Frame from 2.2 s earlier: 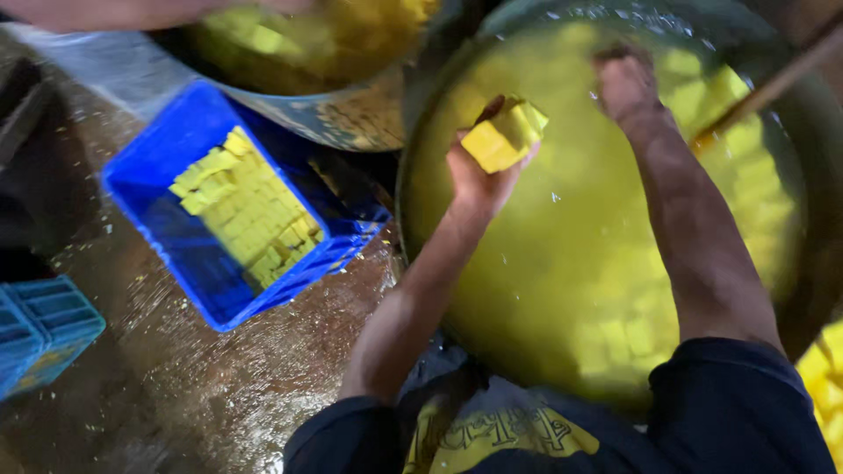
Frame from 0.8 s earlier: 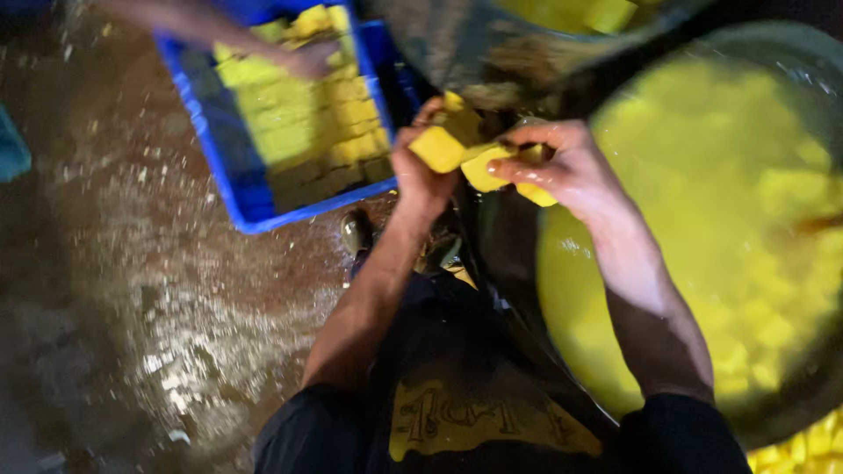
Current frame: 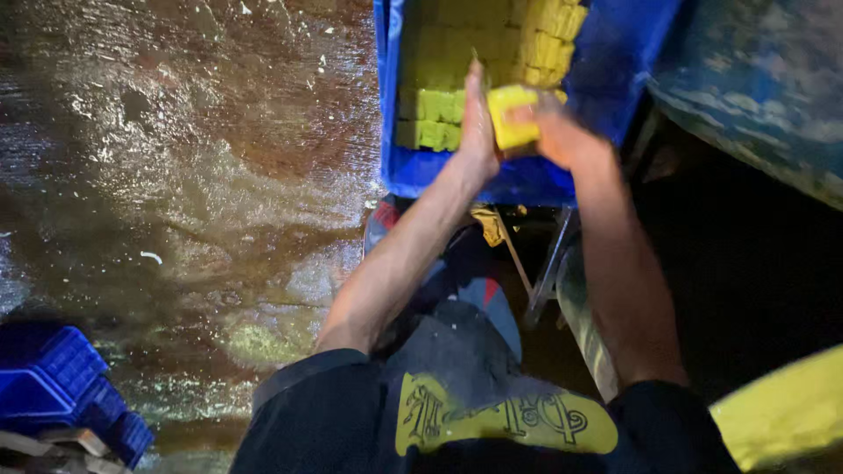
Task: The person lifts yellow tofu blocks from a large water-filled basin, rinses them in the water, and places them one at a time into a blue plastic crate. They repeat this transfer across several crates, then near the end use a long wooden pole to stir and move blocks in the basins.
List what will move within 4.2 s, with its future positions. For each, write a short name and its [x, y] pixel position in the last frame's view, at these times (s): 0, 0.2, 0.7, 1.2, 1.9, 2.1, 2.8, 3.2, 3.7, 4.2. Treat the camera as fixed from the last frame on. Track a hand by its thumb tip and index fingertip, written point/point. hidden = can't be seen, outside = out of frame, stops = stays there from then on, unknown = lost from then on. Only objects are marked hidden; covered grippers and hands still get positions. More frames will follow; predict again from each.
stack of yellow tofu blocks: [514, 116] [456, 59] hidden hidden hidden hidden hidden hidden hidden hidden
stack of yellow tofu blocks: hidden hidden hidden hidden hidden [705, 312] [782, 302] [795, 306] [786, 333] outside
left hand: [474, 58]/[526, 82] [416, 67]/[444, 64] [453, 110]/[430, 54] [699, 241]/[725, 225] [628, 277]/[644, 269] [689, 310]/[718, 307] [783, 314]/[801, 290] [826, 293]/[832, 293] [804, 293]/[819, 307] outside
right hand: [508, 108]/[500, 94] [422, 58]/[432, 50] [494, 37]/[493, 10] [734, 432]/[763, 405] [668, 304]/[675, 295] [758, 352]/[774, 332] [824, 299]/outside [826, 366]/[835, 348] [827, 347]/outside [733, 310]/[746, 303]

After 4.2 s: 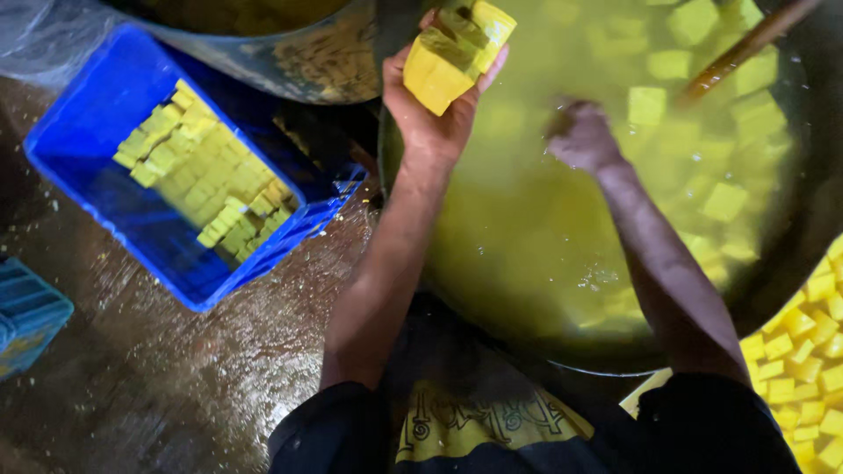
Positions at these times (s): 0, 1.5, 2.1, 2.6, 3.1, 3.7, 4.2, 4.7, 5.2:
stack of yellow tofu blocks: [454, 58] [267, 203] [226, 161] hidden hidden hidden hidden hidden hidden
stack of yellow tofu blocks: hidden hidden hidden hidden hidden hidden [573, 203] [591, 171] [609, 138]
left hand: [409, 49]/[438, 20] [266, 182]/[276, 155] [232, 185]/[258, 170] [250, 234]/[261, 225] [300, 187]/[296, 170] [490, 296]/[515, 287] [562, 217]/[584, 197] [564, 132]/[588, 136] [615, 112]/[626, 112]
right hand: [550, 128]/[547, 114] [247, 207]/[206, 146] [200, 166]/[221, 164] [210, 159]/[235, 149] [376, 280]/[380, 230] [596, 282]/[598, 289] [671, 203]/[684, 201] [650, 174]/[648, 180] [703, 194]/[717, 169]

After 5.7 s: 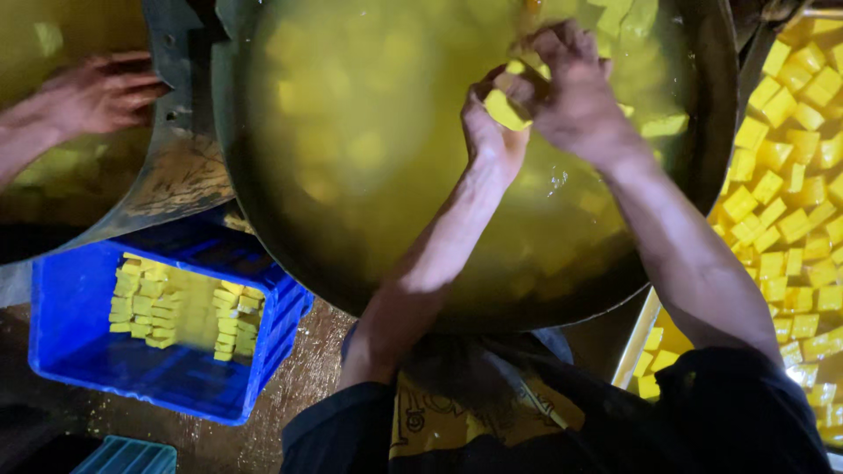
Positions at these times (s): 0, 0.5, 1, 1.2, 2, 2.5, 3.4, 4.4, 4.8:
stack of yellow tofu blocks: [508, 103] [454, 80] [376, 107] [309, 145] [228, 292] [232, 300] hidden hidden hidden
left hand: [487, 77]/[506, 63] [418, 68]/[442, 41] [337, 102]/[351, 77] [261, 156]/[268, 121] [213, 281]/[218, 246] [198, 304]/[219, 275] [269, 282]/[256, 272] [373, 230]/[360, 208] [509, 247]/[520, 221]
right hand: [504, 84]/[524, 45] [600, 169]/[592, 143] [562, 49]/[566, 41] [528, 82]/[533, 61] [227, 311]/[196, 287] [203, 314]/[209, 309] [191, 352]/[201, 324] [445, 270]/[434, 237] [561, 276]/[556, 252]

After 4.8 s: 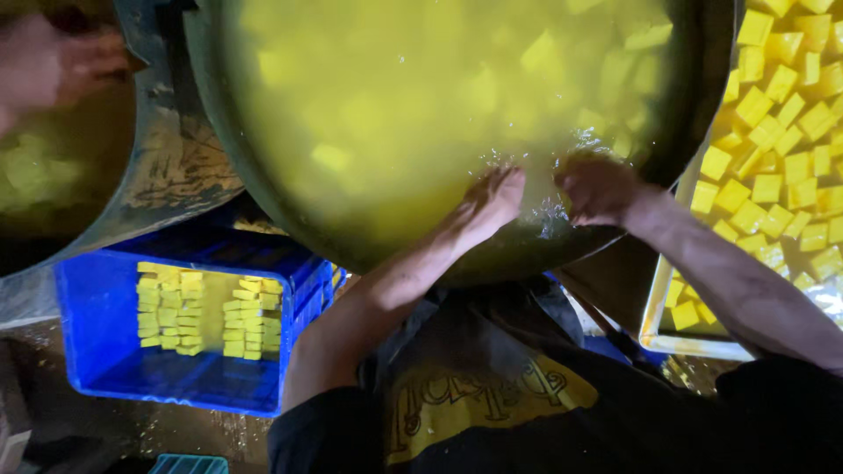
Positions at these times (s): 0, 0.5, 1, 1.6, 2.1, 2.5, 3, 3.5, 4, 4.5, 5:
stack of yellow tofu blocks: hidden hidden [484, 107] [486, 20] [484, 35] [462, 16] [408, 10] [202, 200] [243, 276] [235, 269] [198, 279]
left hand: [512, 198]/[520, 168] [446, 143]/[473, 118] [470, 127]/[475, 96] [456, 5]/outside [457, 27]/[484, 5] [421, 6]/outside [368, 8]/outside [173, 232]/[155, 188] [231, 259]/[217, 235] [217, 288]/[219, 256] [270, 263]/[247, 256]
right hand: [570, 219]/[562, 196] [557, 59]/[556, 72] [507, 46]/[502, 7] [550, 32]/[543, 4] [484, 20]/outside [604, 70]/[578, 22] outside [412, 97]/[379, 66] [222, 304]/[188, 281] [221, 283]/[225, 283] [190, 292]/[197, 276]

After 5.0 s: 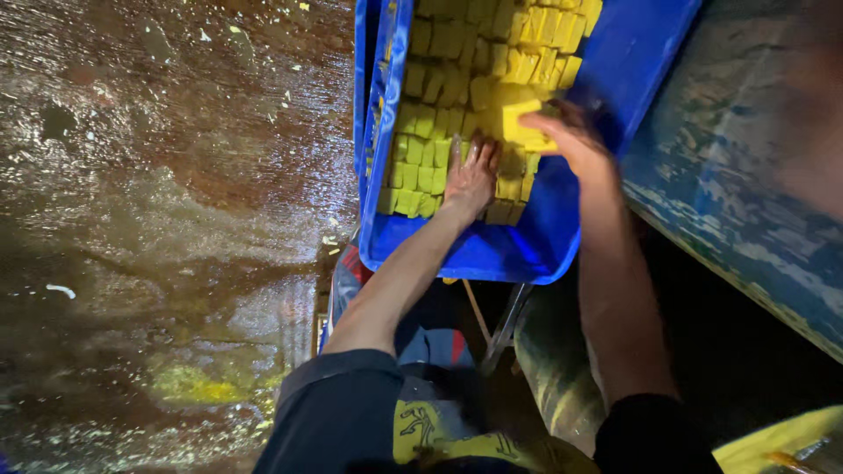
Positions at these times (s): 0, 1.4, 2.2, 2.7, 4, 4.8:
stack of yellow tofu blocks: hidden hidden hidden [630, 437] [719, 411] [786, 468]
left hand: [493, 175]/[501, 137] [578, 454]/[596, 460] [605, 416]/[603, 428] [620, 444]/[639, 439] [740, 397]/[754, 405] [805, 456]/[830, 462]
right hand: [517, 115]/[518, 102] outside [670, 455]/[659, 443] [663, 417]/[683, 412] [616, 402]/[620, 400] [647, 404]/[638, 398]

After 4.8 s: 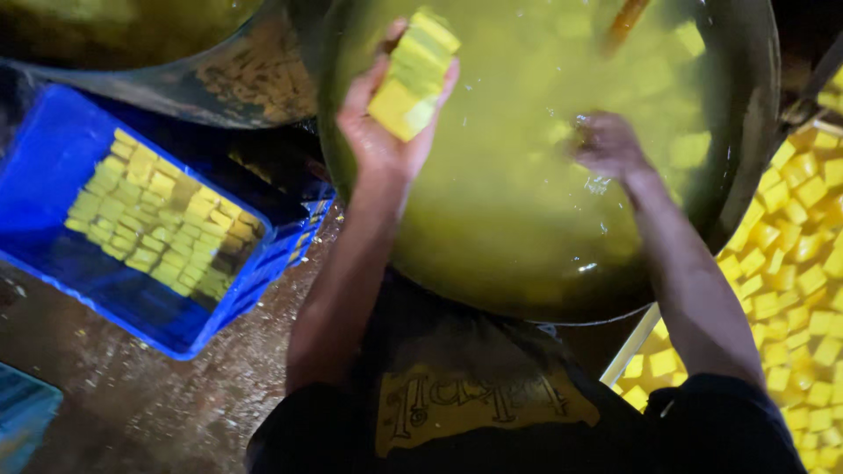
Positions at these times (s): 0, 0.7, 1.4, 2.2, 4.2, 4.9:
stack of yellow tofu blocks: [414, 76] [261, 206] [202, 272] hidden hidden hidden
left hand: [370, 64]/[395, 28] [237, 192]/[246, 161] [157, 289]/[173, 270] [128, 271]/[137, 254] [560, 205]/[569, 194] [558, 107]/[570, 102]
right hand: [563, 129]/[558, 134] [265, 222]/[260, 195] [177, 268]/[188, 267] [248, 282]/[243, 262] [648, 106]/[650, 95] [594, 127]/[603, 112]

